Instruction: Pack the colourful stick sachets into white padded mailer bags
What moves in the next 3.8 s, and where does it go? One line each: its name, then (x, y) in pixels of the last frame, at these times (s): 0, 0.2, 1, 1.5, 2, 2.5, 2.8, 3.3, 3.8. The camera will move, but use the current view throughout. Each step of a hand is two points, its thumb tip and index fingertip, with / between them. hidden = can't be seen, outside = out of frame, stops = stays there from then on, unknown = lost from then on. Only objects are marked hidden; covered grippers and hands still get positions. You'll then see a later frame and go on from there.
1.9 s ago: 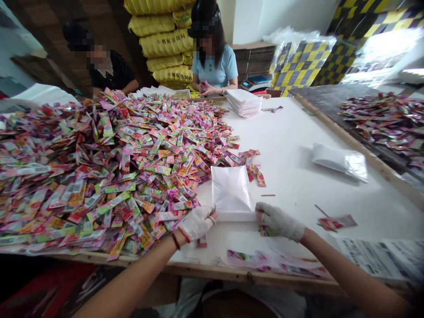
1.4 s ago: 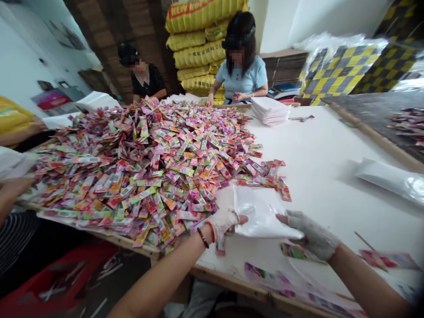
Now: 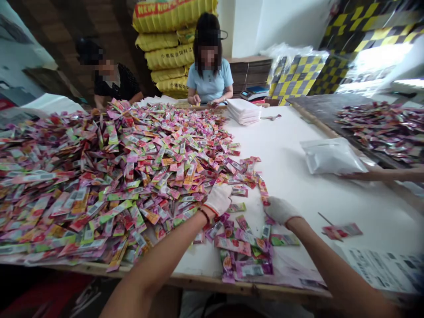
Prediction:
bunch of colourful stick sachets: hidden hidden hidden (242, 197) (245, 176) (246, 174) (251, 178) (250, 176) (285, 173)
left hand: (229, 196)/(231, 193) (232, 199)/(233, 191) (222, 198)/(218, 193) (215, 198)/(213, 195) (220, 189)/(218, 186) (232, 186)/(231, 182) (226, 188)/(227, 182) (223, 221)/(222, 210) (214, 195)/(214, 183)
right hand: (266, 206)/(265, 204) (256, 191)/(251, 186) (236, 192)/(236, 188) (245, 202)/(244, 198) (246, 184)/(246, 179) (243, 184)/(245, 181) (253, 184)/(251, 183) (248, 183)/(252, 178) (274, 181)/(274, 178)

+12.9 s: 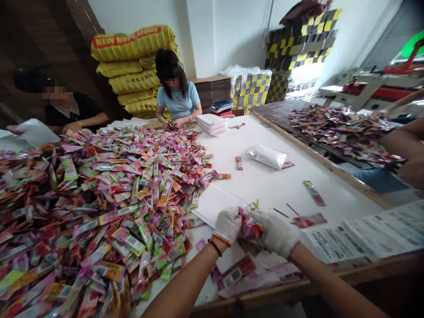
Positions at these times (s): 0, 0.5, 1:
right hand: (250, 234)/(248, 226) (246, 225)/(246, 221) (246, 223)/(247, 220)

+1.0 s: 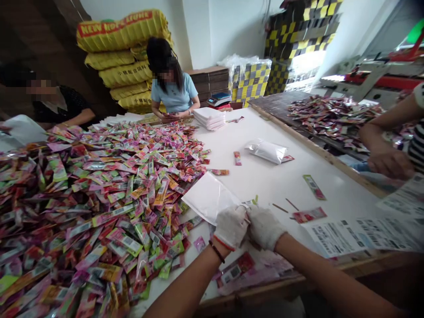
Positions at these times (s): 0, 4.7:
white padded mailer bag: (212, 200) (225, 207)
left hand: (244, 212)/(243, 213) (249, 214)/(249, 203)

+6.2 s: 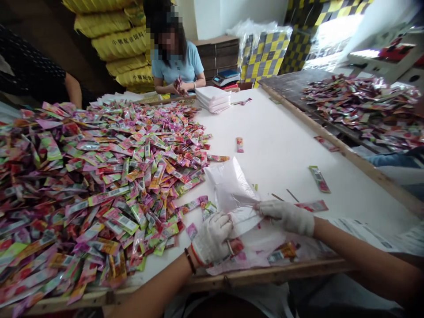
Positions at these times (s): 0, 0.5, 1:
white padded mailer bag: (233, 193) (230, 185) (250, 170)
left hand: (240, 246)/(235, 232) (219, 206)/(218, 211) (224, 193)/(224, 189)

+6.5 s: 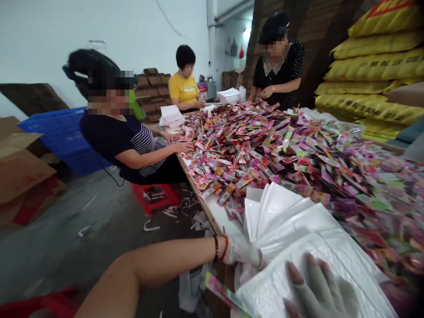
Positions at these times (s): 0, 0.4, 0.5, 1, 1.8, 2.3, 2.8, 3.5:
stack of empty white mailer bags: (308, 256) (244, 221) (248, 225) (253, 202) (253, 208) stops
right hand: (291, 295)/(295, 267) (232, 219)/(232, 199) (238, 212)/(235, 197) (305, 285)/(308, 252) unknown

